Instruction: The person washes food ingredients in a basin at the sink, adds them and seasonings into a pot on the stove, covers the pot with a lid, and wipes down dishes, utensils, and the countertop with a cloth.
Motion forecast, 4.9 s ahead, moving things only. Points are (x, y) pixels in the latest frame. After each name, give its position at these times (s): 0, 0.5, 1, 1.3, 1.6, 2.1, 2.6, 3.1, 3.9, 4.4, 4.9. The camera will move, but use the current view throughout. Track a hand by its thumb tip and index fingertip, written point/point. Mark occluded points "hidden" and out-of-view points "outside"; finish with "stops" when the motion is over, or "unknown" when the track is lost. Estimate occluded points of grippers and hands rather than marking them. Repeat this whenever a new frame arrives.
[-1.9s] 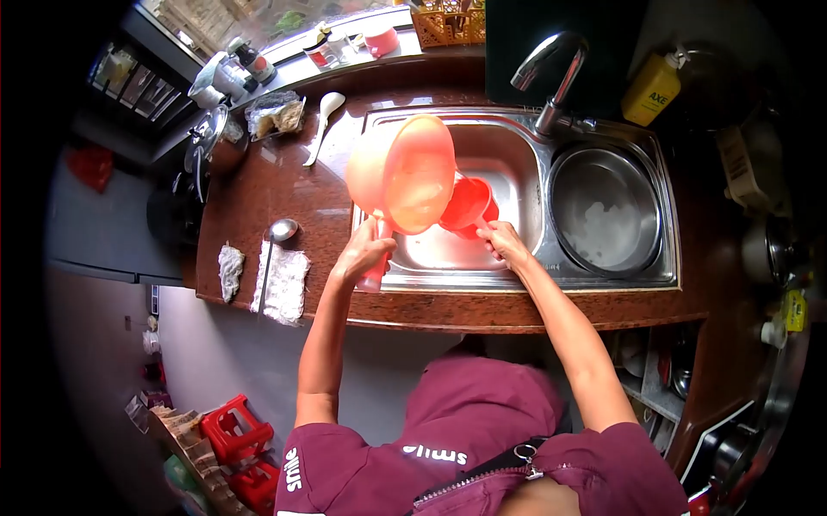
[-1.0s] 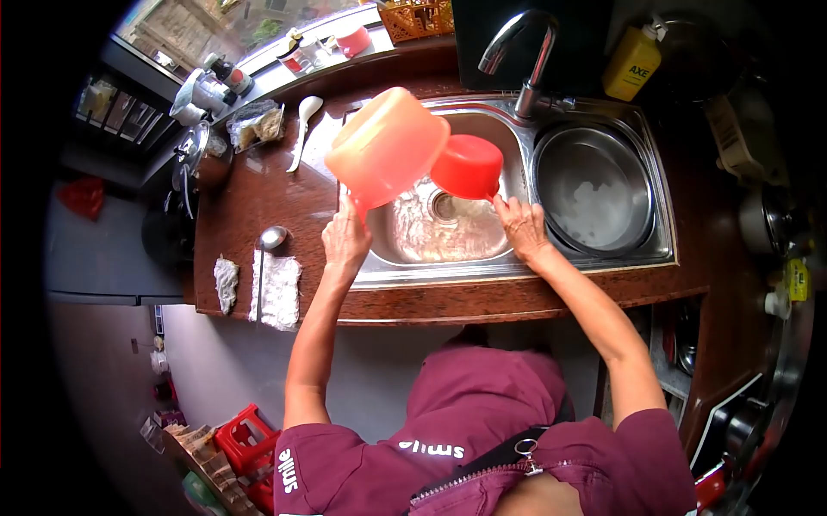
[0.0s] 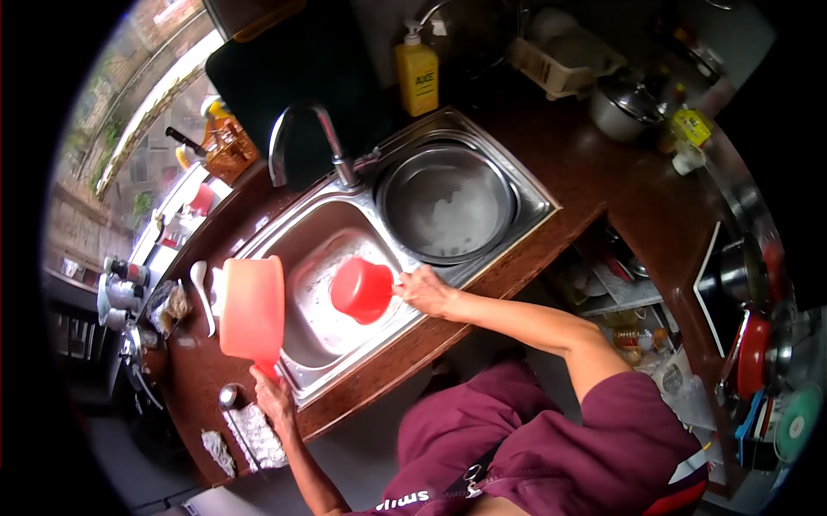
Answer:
large orange plastic water scoop: (253, 310) (246, 313) (252, 310) (300, 310) (345, 260) (529, 163) (558, 110) (548, 117) stops
small red plastic water scoop: (362, 289) (341, 292) (335, 260) (283, 274) (313, 272) (553, 163) (597, 114) hidden hidden hidden hidden
left hand: (278, 378)/(255, 366) (277, 375)/(261, 371) (288, 368)/(276, 360) (333, 358)/(330, 354) (370, 338)/(372, 337) (524, 219)/(525, 225) (548, 116)/(554, 128) (551, 358)/(543, 344) (527, 423)/(506, 412) (532, 385)/(517, 371) (605, 300)/(595, 293)
right hand: (405, 288)/(399, 284) (404, 299)/(396, 295) (406, 278)/(393, 264) (377, 287)/(366, 277) (393, 279)/(395, 243) (614, 288)/(616, 278) (621, 344)/(624, 334) (606, 349)/(605, 344) (652, 269)/(649, 272) (660, 270)/(654, 267) (655, 291)/(652, 288)

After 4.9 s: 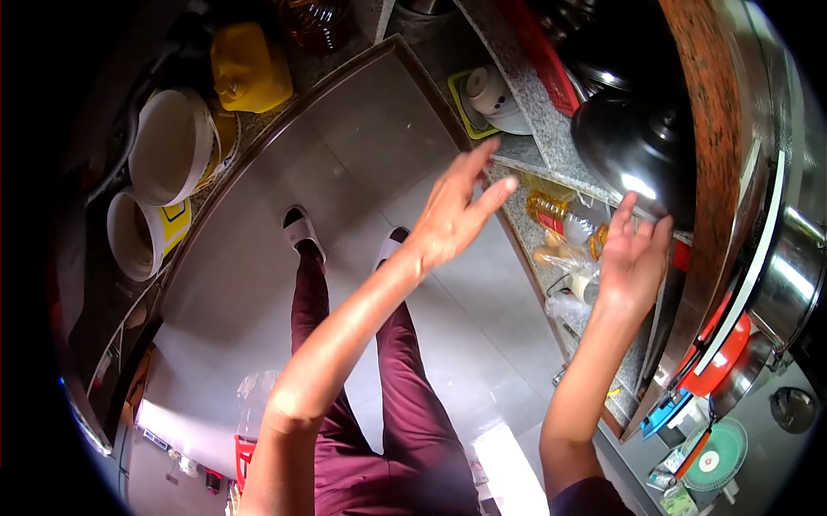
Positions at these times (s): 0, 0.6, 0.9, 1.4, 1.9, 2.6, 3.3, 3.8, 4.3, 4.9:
steel pot lid with black knob: (636, 148) (374, 274) (360, 326) (367, 341) (374, 354) (369, 291) (316, 332) (400, 482) outside outside
left hand: (512, 184)/(489, 144) (303, 289)/(330, 281) (305, 332)/(332, 324) unknown
right hand: (668, 219)/(661, 199) (510, 263)/(500, 252) (632, 89)/(629, 95) (654, 120)/(648, 123) (630, 105)/(628, 109) (456, 290)/(467, 256) (347, 370)/(373, 337) (455, 504)/(460, 471) outside/(568, 513) (568, 505)/(563, 492)

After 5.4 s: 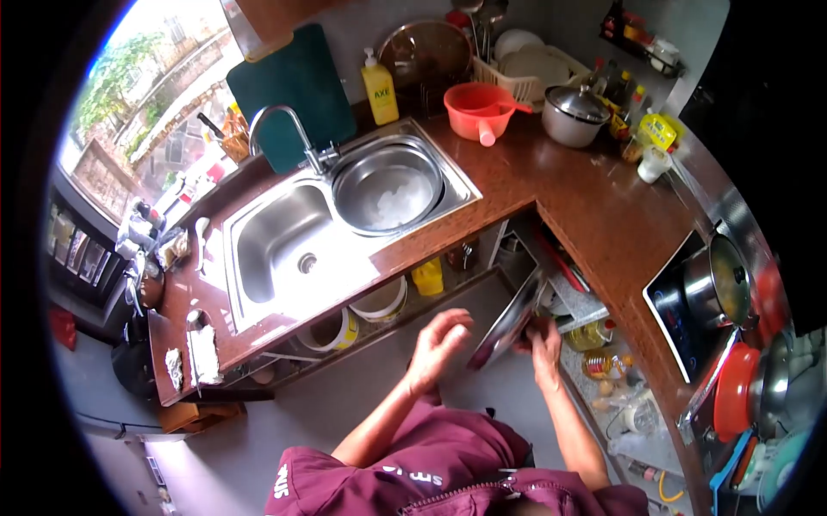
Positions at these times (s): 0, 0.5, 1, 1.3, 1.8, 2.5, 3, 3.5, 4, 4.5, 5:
steel pot lid with black knob: (508, 320) (484, 121) (453, 43) (455, 56) (450, 56) (439, 62) (440, 70) (435, 71) (431, 75) stops
left hand: (460, 329)/(465, 318) (325, 281)/(309, 271) (334, 277)/(318, 272) stops
right hand: (531, 326)/(530, 321) (497, 129)/(497, 123) (465, 43)/(467, 42) (465, 52)/(467, 52) (461, 53)/(465, 55) (442, 64)/(452, 64) (441, 72)/(450, 73) (434, 72)/(440, 68) (429, 80)/(442, 80) (429, 81)/(443, 74) (427, 101)/(424, 97)

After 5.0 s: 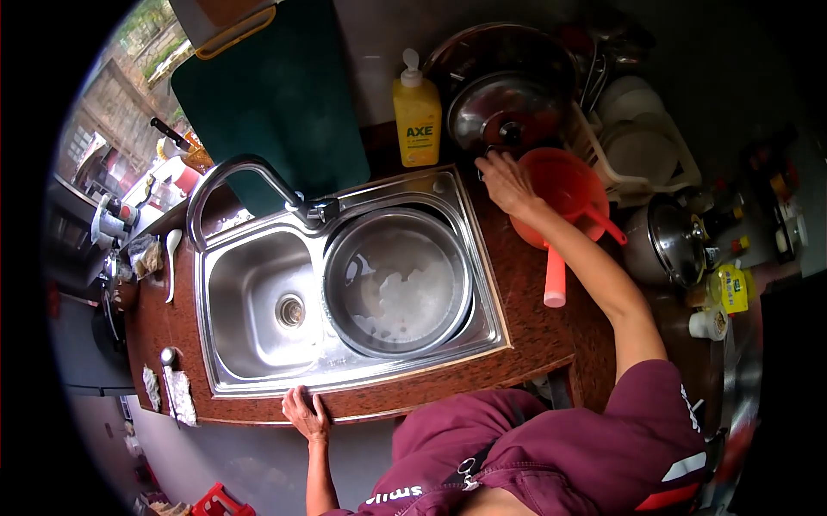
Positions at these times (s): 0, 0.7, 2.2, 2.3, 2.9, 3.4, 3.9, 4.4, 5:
steel ladle: (168, 375) (168, 375) (168, 375) (168, 375) (168, 375) (168, 375) (168, 375) (171, 380) (172, 356)
left hand: (315, 396)/(301, 389) (314, 397)/(300, 387) (303, 436)/(291, 430) (309, 451)/(299, 445) (356, 504)/(366, 503) outside outside/(334, 515) (277, 490)/(283, 489) (228, 460)/(233, 462)
right hand: (488, 177)/(484, 166) (519, 255)/(521, 236) unknown

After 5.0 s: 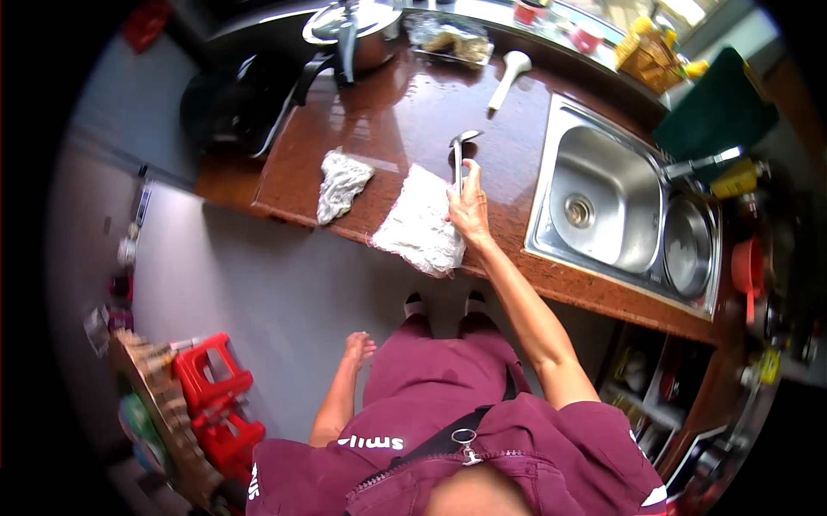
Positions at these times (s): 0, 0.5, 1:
steel ladle: (459, 168) (625, 294) (647, 397)
left hand: (365, 333)/(368, 336) (392, 302)/(389, 303) (650, 413)/(643, 418)
right hand: (454, 190)/(468, 167) (626, 318)/(650, 307) (643, 423)/(658, 415)

